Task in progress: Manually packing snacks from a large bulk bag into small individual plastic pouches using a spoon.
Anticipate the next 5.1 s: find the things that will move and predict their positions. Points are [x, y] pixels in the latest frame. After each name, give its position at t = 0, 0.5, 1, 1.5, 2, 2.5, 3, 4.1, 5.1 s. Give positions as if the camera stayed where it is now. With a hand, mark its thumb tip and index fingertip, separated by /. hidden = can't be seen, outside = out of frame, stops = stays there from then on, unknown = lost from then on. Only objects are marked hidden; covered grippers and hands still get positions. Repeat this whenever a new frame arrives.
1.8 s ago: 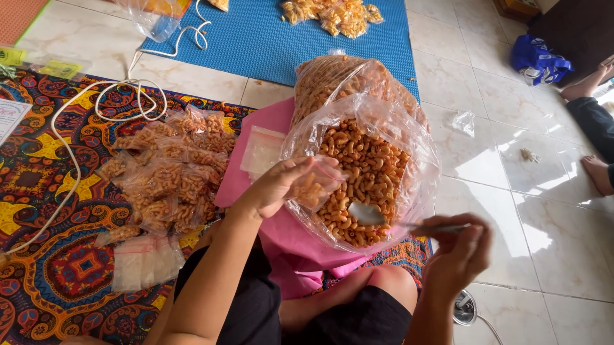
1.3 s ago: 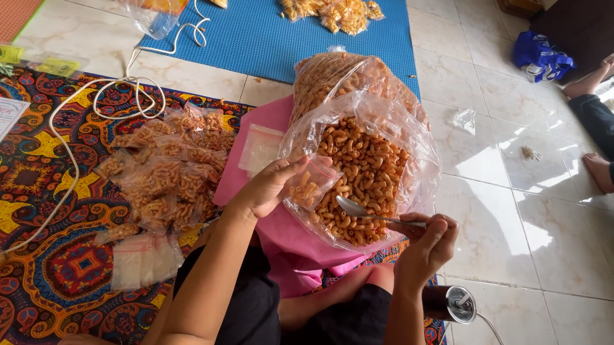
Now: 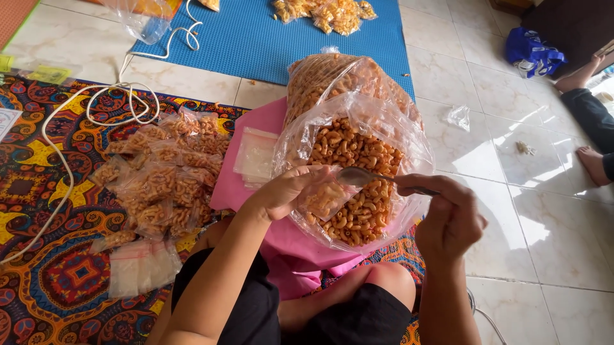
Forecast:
metal spoon: [389, 180] [385, 184] [393, 228] [373, 205] [405, 191] [400, 170] [403, 164] [382, 194] [406, 164]
small clear plastic pouch: [326, 198] [327, 201] [314, 186] [311, 187] [320, 195] [338, 193] [341, 192] [311, 190] [332, 187]
left hand: [323, 170]/[334, 177] [325, 173]/[338, 181] [305, 159]/[327, 161] [303, 159]/[323, 167] [319, 166]/[333, 174] [345, 164]/[351, 176] [345, 165]/[353, 178] [297, 167]/[322, 173] [337, 151]/[346, 173]
right hand: [447, 194]/[428, 181] [448, 194]/[426, 179] [444, 236]/[437, 234] [425, 223]/[409, 219] [476, 204]/[458, 197] [462, 174]/[438, 166] [458, 154]/[433, 150] [422, 205]/[416, 202] [472, 164]/[453, 160]

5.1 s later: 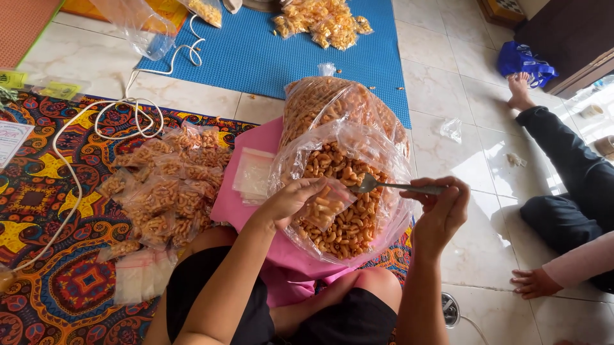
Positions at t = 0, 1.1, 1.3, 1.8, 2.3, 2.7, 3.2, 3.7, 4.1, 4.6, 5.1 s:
metal spoon: [397, 186] [388, 176] [404, 176] [399, 184] [403, 191] [400, 195] [405, 198] [394, 249] [383, 247] [377, 260] [368, 296]
small clear plastic pouch: [326, 206] [341, 196] [338, 193] [340, 197] [340, 201] [338, 203] [337, 206] [348, 213] [347, 215] [341, 227] [228, 236]
left hand: [331, 172]/[340, 192] [339, 172]/[350, 180] [339, 169]/[352, 175] [347, 190]/[354, 179] [348, 195]/[354, 185] [345, 199]/[350, 189] [345, 197]/[354, 191] [358, 202]/[364, 198] [358, 212]/[362, 197] [340, 224]/[343, 216] [213, 213]/[225, 213]
right hand: [459, 188]/[441, 184] [442, 178]/[423, 172] [471, 185]/[446, 174] [465, 196]/[443, 186] [478, 199]/[452, 195] [475, 210]/[451, 200] [483, 222]/[470, 211] [377, 216]/[378, 204] [368, 212]/[368, 211] [364, 230]/[366, 230] [364, 257]/[354, 245]

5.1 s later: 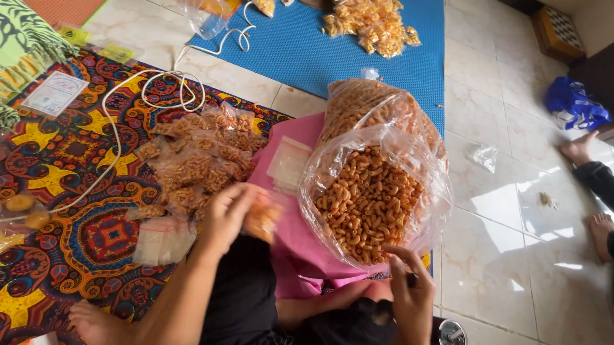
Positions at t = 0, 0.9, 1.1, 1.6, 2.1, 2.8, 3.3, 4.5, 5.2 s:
metal spoon: [391, 302] [401, 306] [401, 302] [404, 295] hidden hidden hidden hidden [403, 270]
small clear plastic pouch: hidden [289, 165] [289, 158] [289, 146] [282, 134] [341, 223] [366, 193] [344, 210] [375, 227]
left hand: [252, 192]/[263, 194] [284, 151]/[279, 149] [280, 148]/[276, 143] [282, 144]/[276, 142] [256, 123]/[254, 112] [334, 208]/[334, 206] [367, 222]/[365, 214] [347, 227]/[343, 229] [355, 226]/[357, 223]
right hand: [393, 263]/[385, 249] [415, 272]/[403, 266] [409, 267]/[397, 264] [420, 260]/[398, 253] [395, 249]/[378, 244] [362, 225]/[361, 217] [363, 228]/[370, 210] [358, 245]/[352, 224] [386, 243]/[383, 231]

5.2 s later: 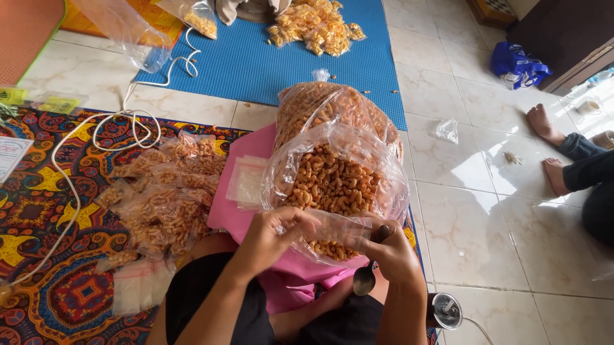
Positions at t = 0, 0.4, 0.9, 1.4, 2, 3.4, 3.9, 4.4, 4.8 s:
metal spoon: [370, 264] [374, 253] [379, 240] [380, 216] [379, 203] [365, 216] [367, 204] [375, 183] [353, 191]
small clear plastic pouch: [336, 228] [332, 241] [308, 228] [297, 222] [304, 220] [305, 203] [303, 207] [322, 212] [329, 209]
left hand: [314, 233]/[316, 229] [330, 254]/[340, 242] [307, 223]/[320, 211] [296, 214]/[313, 212] [308, 200]/[320, 200] [299, 185]/[314, 181] [298, 187]/[312, 184] [323, 185]/[332, 188] [334, 181]/[340, 198]
right hand: [349, 242]/[345, 230] [324, 263]/[327, 244] [390, 214]/[374, 224] [408, 212]/[395, 216] [431, 202]/[415, 201] [413, 215]/[395, 219] [418, 212]/[401, 210] [431, 165]/[410, 163] [379, 178]/[360, 181]

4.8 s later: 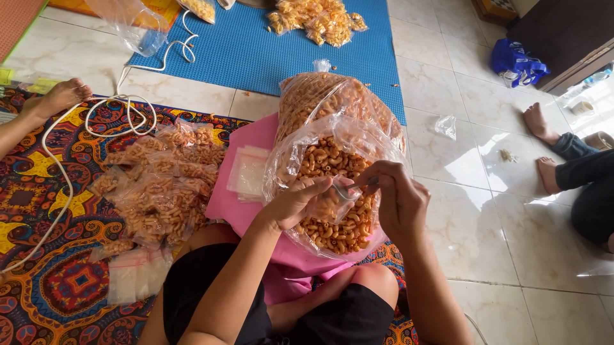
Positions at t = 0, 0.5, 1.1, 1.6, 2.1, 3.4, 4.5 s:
metal spoon: [359, 185] [353, 188] [398, 229] [364, 195] [368, 193] [359, 185] [355, 228]
small clear plastic pouch: [331, 202] [331, 203] [302, 192] [302, 197] [304, 197] [330, 202] [299, 190]
left hand: [338, 173]/[343, 191] [334, 180]/[347, 188] [292, 177]/[310, 172] [304, 174]/[313, 174] [304, 175]/[313, 175] [324, 177]/[338, 185] [291, 163]/[313, 169]
right hand: [386, 172]/[366, 174] [389, 166]/[369, 170] [459, 218]/[437, 221] [415, 197]/[397, 195] [419, 202]/[402, 200] [398, 172]/[376, 175] [413, 219]/[393, 224]

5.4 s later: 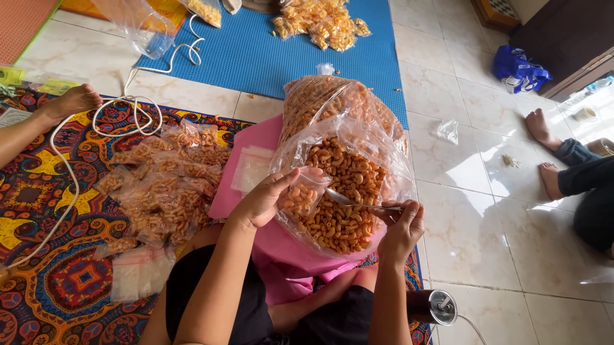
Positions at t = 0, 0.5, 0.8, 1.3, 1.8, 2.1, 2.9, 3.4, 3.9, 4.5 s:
metal spoon: [365, 205] [363, 203] [362, 209] [368, 227] [361, 207] [389, 189] [400, 200] [358, 199] [358, 194] [381, 179]
small clear plastic pouch: [303, 194] [301, 195] [300, 194] [301, 194] [303, 197] [314, 204] [311, 194] [300, 193] [298, 195] [322, 202]
left hand: [293, 169]/[314, 172] [294, 170]/[315, 172] [294, 169]/[313, 171] [295, 170]/[313, 172] [299, 172]/[315, 174] [312, 179]/[327, 185] [310, 168]/[315, 188] [293, 165]/[306, 184] [291, 170]/[310, 176] [326, 175]/[328, 195]
right hand: [418, 205]/[404, 207] [425, 197]/[408, 201] [413, 199]/[398, 204] [426, 211]/[406, 216] [415, 205]/[397, 204] [456, 197]/[436, 191] [473, 208]/[445, 198] [402, 209]/[386, 210] [398, 206]/[382, 206] [445, 173]/[422, 165]

